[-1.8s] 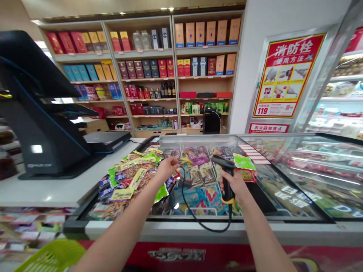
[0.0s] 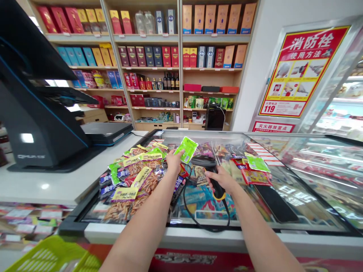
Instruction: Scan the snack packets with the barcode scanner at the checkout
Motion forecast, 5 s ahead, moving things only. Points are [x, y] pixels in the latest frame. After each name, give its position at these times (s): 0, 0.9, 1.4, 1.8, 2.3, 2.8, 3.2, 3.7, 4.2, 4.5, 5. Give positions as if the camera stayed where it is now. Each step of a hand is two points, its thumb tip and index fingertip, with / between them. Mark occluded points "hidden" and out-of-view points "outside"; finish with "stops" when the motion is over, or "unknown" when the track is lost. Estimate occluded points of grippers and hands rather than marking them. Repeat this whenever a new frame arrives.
black and yellow barcode scanner: [212, 173] [211, 175] [217, 172] [254, 172] [288, 177] [272, 178] [248, 179] [224, 187] [220, 190] [220, 180] [209, 171]
green snack packet: [187, 149] [189, 152] [193, 154] [223, 153] [258, 157] [260, 167] stops
black and purple snack packet: [179, 185] [179, 185] [179, 185] [179, 185] [179, 185] [179, 185] [179, 185] [180, 184] [181, 187] [182, 154] [181, 153]
left hand: [186, 148]/[180, 149] [186, 151]/[184, 152] [190, 151]/[187, 152] [216, 153]/[213, 151] [247, 156]/[246, 153] [235, 158]/[236, 153] [207, 169]/[204, 163] [178, 193]/[174, 178] [187, 174]/[186, 165] [181, 153]/[178, 151] [177, 154]/[176, 152]
right hand: [202, 173]/[206, 173] [202, 177]/[208, 178] [208, 170]/[212, 174] [244, 167]/[247, 172] [277, 169]/[276, 175] [262, 171]/[265, 176] [239, 174]/[240, 177] [214, 183]/[219, 190] [209, 187]/[215, 193] [211, 176]/[214, 179] [200, 172]/[204, 173]

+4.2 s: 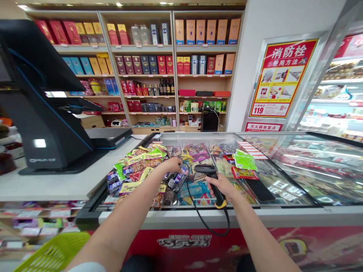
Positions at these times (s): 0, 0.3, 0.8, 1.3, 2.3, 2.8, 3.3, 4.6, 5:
black and yellow barcode scanner: [212, 181] [212, 171] [203, 166] [205, 167] [206, 166] [242, 163] [255, 167] [210, 173] [208, 167]
black and purple snack packet: [179, 178] [180, 152] [178, 152] [177, 152] [183, 154] [223, 151] hidden [227, 155] [227, 155]
red snack packet: [181, 165] [181, 165] [181, 165] [181, 165] [181, 165] [181, 165] [181, 165] [180, 165] [180, 150]
left hand: [184, 170]/[183, 163] [179, 152]/[176, 151] [175, 154]/[174, 153] [172, 154]/[172, 153] [179, 155]/[178, 152] [220, 153]/[217, 148] unknown
right hand: [203, 178]/[209, 183] [204, 168]/[207, 172] [195, 167]/[199, 169] [197, 166]/[202, 171] [198, 164]/[203, 168] [233, 159]/[237, 165] [246, 162]/[251, 167] [201, 170]/[208, 175] [200, 166]/[205, 170]

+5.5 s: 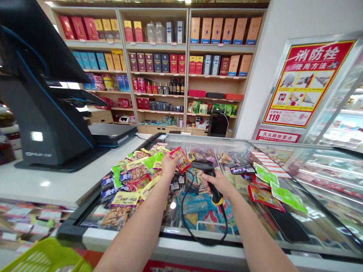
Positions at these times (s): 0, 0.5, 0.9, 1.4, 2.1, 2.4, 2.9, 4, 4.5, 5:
black and yellow barcode scanner: [209, 177] [211, 181] [211, 181] [213, 180] [283, 189] [296, 195] [281, 192] [215, 186] [221, 170] [220, 176]
red snack packet: [180, 159] [180, 158] [180, 159] [183, 159] [254, 172] [266, 179] [264, 182] stops
clear snack packet with yellow label: hidden hidden hidden hidden hidden hidden hidden [162, 163] [182, 150] [185, 151]
left hand: [181, 155]/[177, 154] [178, 151]/[179, 153] [177, 152]/[179, 155] [180, 152]/[180, 155] [241, 163]/[239, 164] [251, 170]/[246, 170] [231, 169]/[227, 165] [172, 173]/[166, 167] [181, 152]/[179, 153] [183, 155]/[184, 156]
right hand: [200, 175]/[205, 177] [201, 181]/[207, 185] [201, 182]/[208, 188] [204, 178]/[210, 184] [273, 179]/[273, 183] [287, 185]/[285, 189] [273, 185]/[271, 187] [206, 180]/[209, 183] [212, 166]/[215, 170] [211, 172]/[213, 175]

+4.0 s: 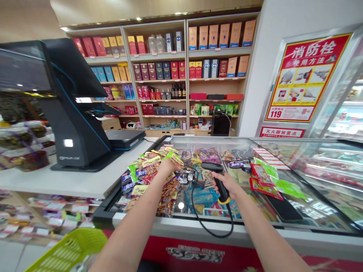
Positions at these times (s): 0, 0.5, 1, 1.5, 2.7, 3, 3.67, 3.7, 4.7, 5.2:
black and yellow barcode scanner: [217, 178] [222, 163] [221, 169] [221, 169] [222, 169] [243, 170] [283, 179] [283, 179] [208, 172] [200, 173]
clear snack packet with yellow label: [171, 160] [185, 148] [187, 151] [187, 151] [190, 154] [216, 155] [252, 169] [252, 169] [250, 177] [250, 177]
left hand: [179, 170]/[174, 165] [187, 150]/[185, 152] [188, 153]/[189, 155] [188, 154]/[189, 155] [192, 156]/[191, 158] [218, 157]/[216, 158] [247, 168]/[239, 159] [247, 168]/[239, 159] [176, 160]/[170, 153] [173, 162]/[171, 160]
right hand: [209, 173]/[212, 176] [213, 160]/[217, 164] [213, 165]/[215, 169] [212, 165]/[216, 169] [213, 166]/[217, 169] [234, 165]/[237, 169] [272, 171]/[274, 175] [272, 171]/[275, 175] [199, 168]/[203, 171] [191, 169]/[194, 172]

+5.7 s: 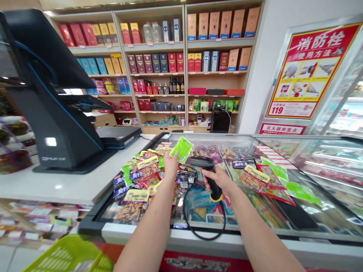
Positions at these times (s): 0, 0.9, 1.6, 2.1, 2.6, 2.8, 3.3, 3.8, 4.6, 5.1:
black and yellow barcode scanner: [208, 174] [206, 176] [206, 174] [245, 172] [282, 173] [281, 175] [253, 173] [220, 177] [228, 165] [228, 172]
green snack packet: [182, 150] [184, 155] [185, 154] [225, 158] [261, 159] [264, 162] stops
clear snack packet with yellow label: [163, 188] [163, 188] [163, 188] [163, 188] [163, 188] [163, 188] [163, 188] [166, 186] [188, 154] [194, 155]
left hand: [177, 151]/[175, 152] [178, 154]/[176, 155] [178, 155]/[177, 156] [221, 158]/[217, 156] [257, 161]/[254, 155] [249, 161]/[246, 153] [202, 158]/[199, 155] [167, 193]/[160, 187] [186, 153]/[188, 149] [189, 150]/[187, 150]
right hand: [200, 172]/[203, 174] [197, 175]/[204, 181] [196, 173]/[202, 176] [236, 166]/[238, 172] [271, 166]/[272, 171] [270, 166]/[272, 172] [245, 168]/[245, 172] [212, 181]/[216, 180] [221, 161]/[223, 164] [220, 173]/[225, 175]

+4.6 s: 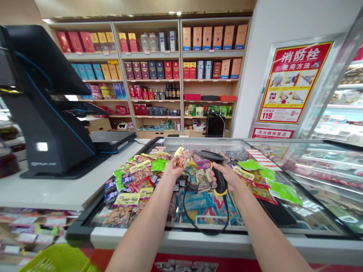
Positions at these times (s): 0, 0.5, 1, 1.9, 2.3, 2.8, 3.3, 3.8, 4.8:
black and yellow barcode scanner: [217, 168] [217, 174] [216, 176] [216, 176] [244, 173] [277, 180] [269, 181] [216, 184] [206, 174]
clear snack packet with yellow label: [180, 158] [185, 159] [183, 158] [187, 159] [211, 160] [254, 161] [253, 168] stops
black and purple snack packet: hidden [161, 184] [161, 184] [161, 184] [161, 184] [161, 184] [161, 184] [172, 181] [179, 157]
left hand: [178, 157]/[181, 153] [182, 154]/[180, 154] [177, 154]/[178, 154] [182, 154]/[181, 155] [208, 156]/[205, 155] [247, 157]/[246, 156] [236, 159]/[233, 156] [177, 174]/[169, 171] [173, 157]/[172, 157]
right hand: [210, 164]/[212, 167] [209, 175]/[214, 177] [208, 177]/[214, 180] [207, 175]/[213, 177] [234, 168]/[238, 173] [265, 170]/[268, 177] [260, 174]/[261, 177] [207, 180]/[210, 185] [198, 171]/[202, 176]

